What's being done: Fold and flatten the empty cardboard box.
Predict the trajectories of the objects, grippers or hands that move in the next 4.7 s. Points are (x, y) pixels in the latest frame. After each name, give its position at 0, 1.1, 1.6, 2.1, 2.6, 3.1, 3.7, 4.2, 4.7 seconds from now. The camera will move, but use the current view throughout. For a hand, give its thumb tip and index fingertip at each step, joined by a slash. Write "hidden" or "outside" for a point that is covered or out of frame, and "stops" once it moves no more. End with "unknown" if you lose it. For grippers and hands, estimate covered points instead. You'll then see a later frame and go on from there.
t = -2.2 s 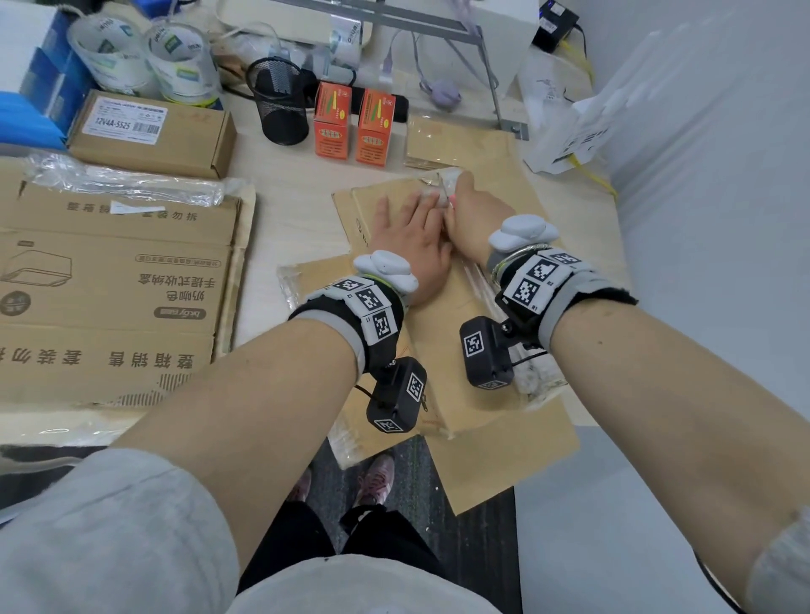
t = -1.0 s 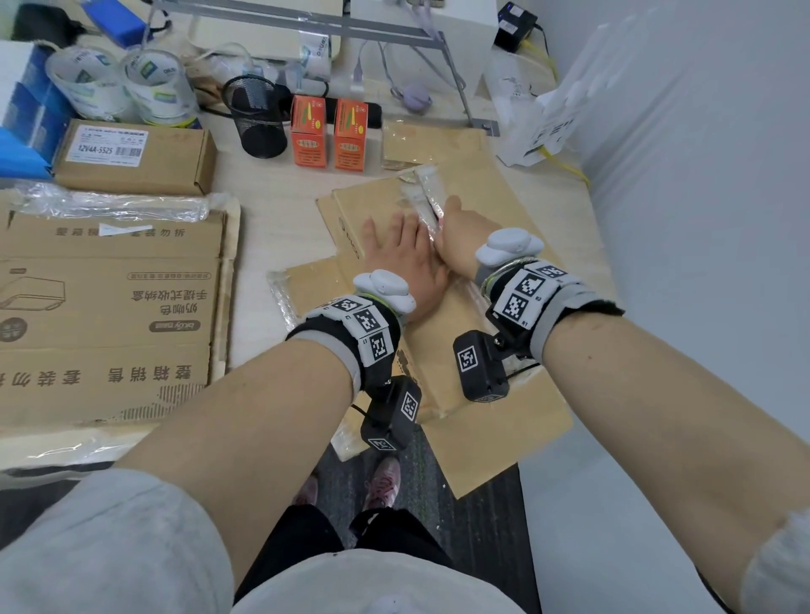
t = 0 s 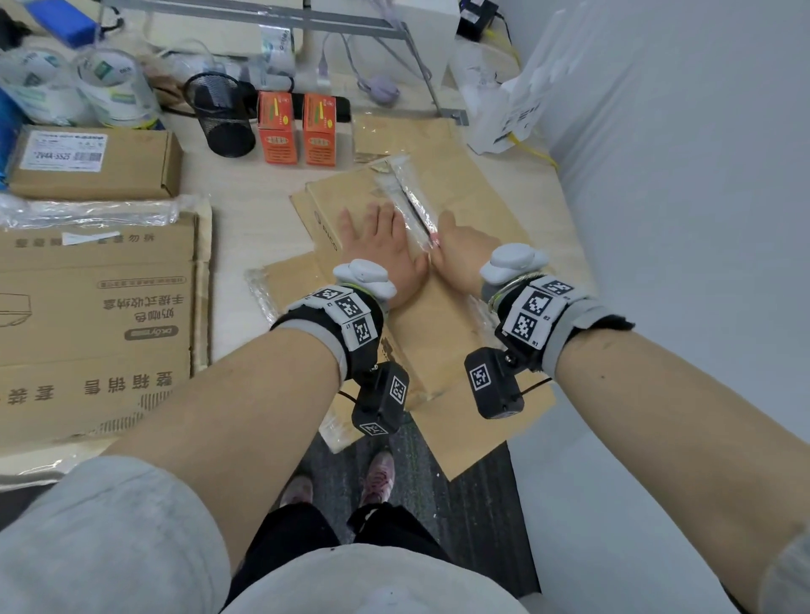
small pink box cutter: (434, 238) (455, 247) (452, 249) (460, 264) (469, 276) (476, 289) (488, 299) (498, 312) (513, 331)
left hand: (422, 250)/(393, 211) (444, 275)/(421, 236) (445, 276)/(421, 238) (445, 280)/(420, 239) (446, 283)/(419, 238) (446, 282)/(420, 240) (471, 317)/(458, 272) (471, 318)/(471, 275) (472, 316)/(473, 273)
right hand: (437, 245)/(446, 228) (451, 248)/(460, 245) (448, 250)/(457, 247) (461, 266)/(467, 260) (466, 281)/(476, 276) (477, 293)/(488, 289) (482, 298)/(495, 300) (494, 312)/(508, 313) (508, 329)/(521, 331)

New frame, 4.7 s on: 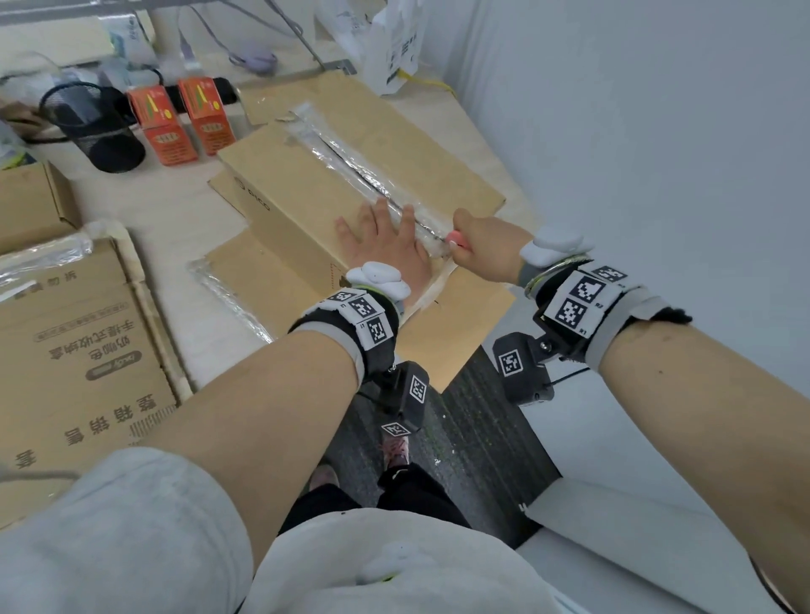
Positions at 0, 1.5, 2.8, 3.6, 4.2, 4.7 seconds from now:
brown taped cardboard box: (361, 200) (357, 197) (366, 200) (372, 200) (378, 216) (377, 214)
small pink box cutter: (457, 239) (433, 225) (471, 253) (482, 239) (475, 247) (476, 249)
left hand: (417, 239)/(405, 201) (414, 238)/(392, 202) (412, 235)/(390, 199) (436, 237)/(438, 234) (452, 240)/(440, 222) (453, 239)/(433, 232)
right hand: (452, 238)/(464, 236) (433, 222)/(439, 217) (473, 252)/(483, 256) (472, 237)/(478, 229) (469, 244)/(475, 238) (468, 244)/(476, 242)

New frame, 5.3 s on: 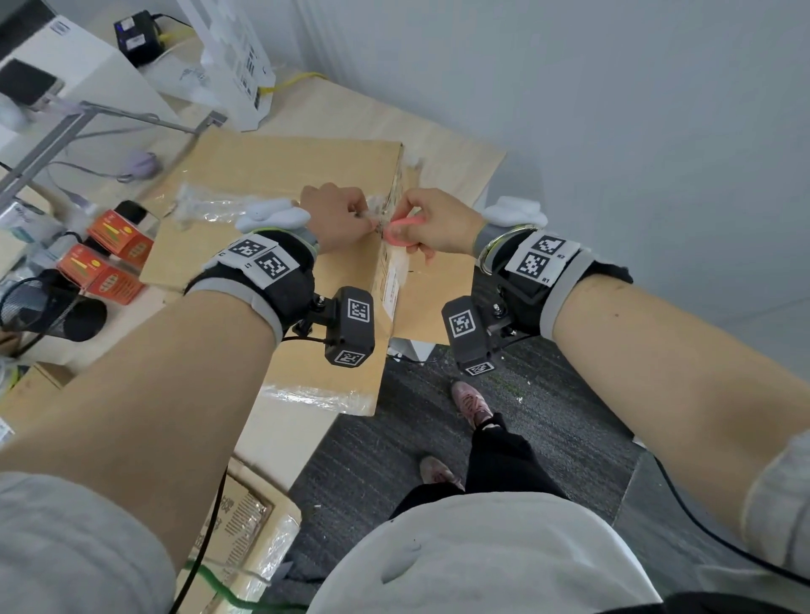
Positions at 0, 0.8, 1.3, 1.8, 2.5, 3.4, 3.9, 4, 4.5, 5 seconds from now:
brown taped cardboard box: (301, 238) (313, 230) (312, 227) (310, 226) (306, 228) (297, 241) (328, 218) (326, 217) (353, 200) (347, 222)
small pink box cutter: (402, 229) (425, 201) (416, 195) (415, 189) (409, 204) (321, 226) (383, 183) (381, 191) (414, 197) (432, 188)
left hand: (373, 217)/(363, 218) (370, 216)/(398, 173) (376, 221)/(388, 171) (375, 217)/(382, 189) (377, 215)/(383, 174) (224, 267)/(200, 256) (336, 278)/(325, 282) (325, 273)/(324, 259) (304, 293)/(285, 222) (343, 297)/(314, 260)
right hand: (391, 231)/(397, 228) (416, 202)/(426, 197) (404, 194)/(415, 192) (410, 187)/(410, 188) (410, 198)/(408, 202) (346, 266)/(323, 226) (358, 239)/(372, 186) (340, 253)/(369, 187) (415, 259)/(406, 197) (447, 237)/(422, 186)

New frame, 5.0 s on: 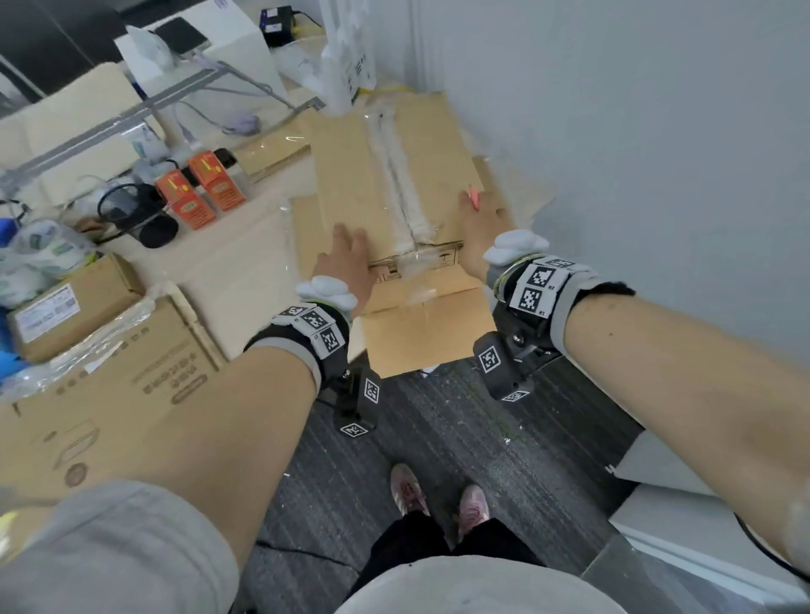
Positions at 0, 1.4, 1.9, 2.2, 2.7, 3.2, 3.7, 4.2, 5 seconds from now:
brown taped cardboard box: (395, 205) (380, 194) (379, 193) (381, 192) (383, 195) (375, 201) (381, 199) (378, 199) (387, 198)
small pink box cutter: (473, 197) (443, 200) (460, 214) (471, 219) (477, 229) (471, 236) (471, 237) (462, 244) (488, 226)
left hand: (372, 267)/(358, 230) (432, 226)/(423, 207) (435, 226)/(427, 205) (435, 219)/(423, 201) (445, 216)/(435, 209) (444, 226)/(433, 220) (445, 221)/(438, 216) (443, 217)/(438, 214) (445, 221)/(473, 192)
right hand: (474, 242)/(466, 194) (443, 202)/(438, 205) (466, 216)/(462, 228) (476, 219)/(474, 224) (477, 227)/(474, 224) (471, 232)/(467, 232) (474, 235)/(471, 233) (463, 237)/(462, 239) (490, 223)/(492, 226)

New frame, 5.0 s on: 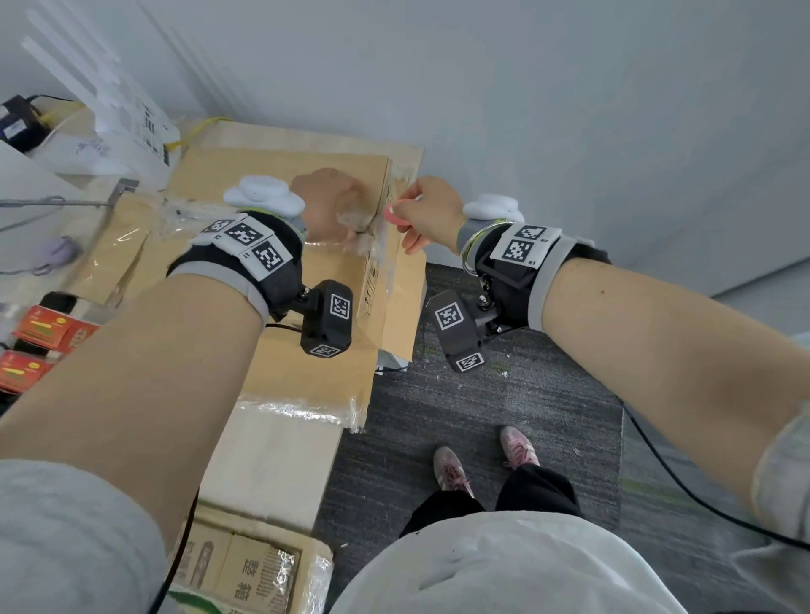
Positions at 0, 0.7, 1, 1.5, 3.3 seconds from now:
brown taped cardboard box: (278, 243) (277, 241) (278, 241) (280, 242) (270, 263)
left hand: (351, 232)/(358, 188) (350, 236)/(364, 203) (354, 233)/(366, 198) (347, 228)/(360, 187) (128, 508)/(95, 512)
right hand: (397, 209)/(401, 211) (401, 206)/(393, 208) (389, 212)/(386, 221) (389, 217)/(389, 226) (214, 299)/(236, 225)

